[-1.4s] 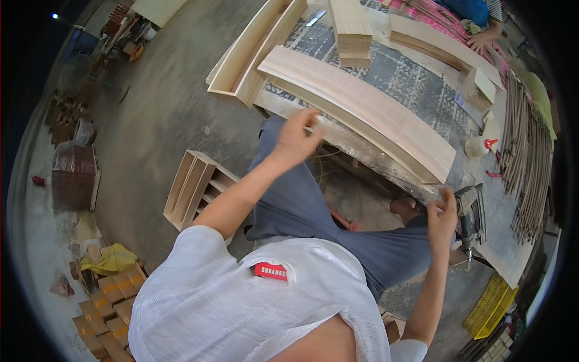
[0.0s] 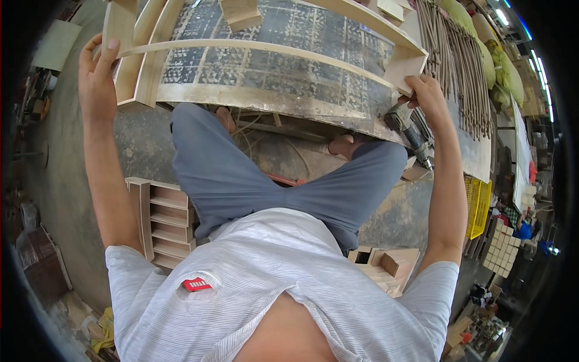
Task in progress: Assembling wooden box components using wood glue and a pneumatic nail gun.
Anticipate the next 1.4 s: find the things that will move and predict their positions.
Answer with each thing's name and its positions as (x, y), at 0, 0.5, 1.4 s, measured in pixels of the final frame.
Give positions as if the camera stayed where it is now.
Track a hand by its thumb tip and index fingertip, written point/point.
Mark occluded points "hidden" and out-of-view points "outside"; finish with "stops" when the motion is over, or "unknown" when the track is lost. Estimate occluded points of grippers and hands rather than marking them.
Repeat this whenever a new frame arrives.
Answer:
long open wooden box frame: (270, 36) (247, 59) (254, 151)
left hand: (110, 41)/(107, 35) (106, 98)/(117, 80) (200, 269)/(201, 218)
right hand: (406, 77)/(401, 86) (382, 84)/(377, 90) (318, 111)/(315, 107)

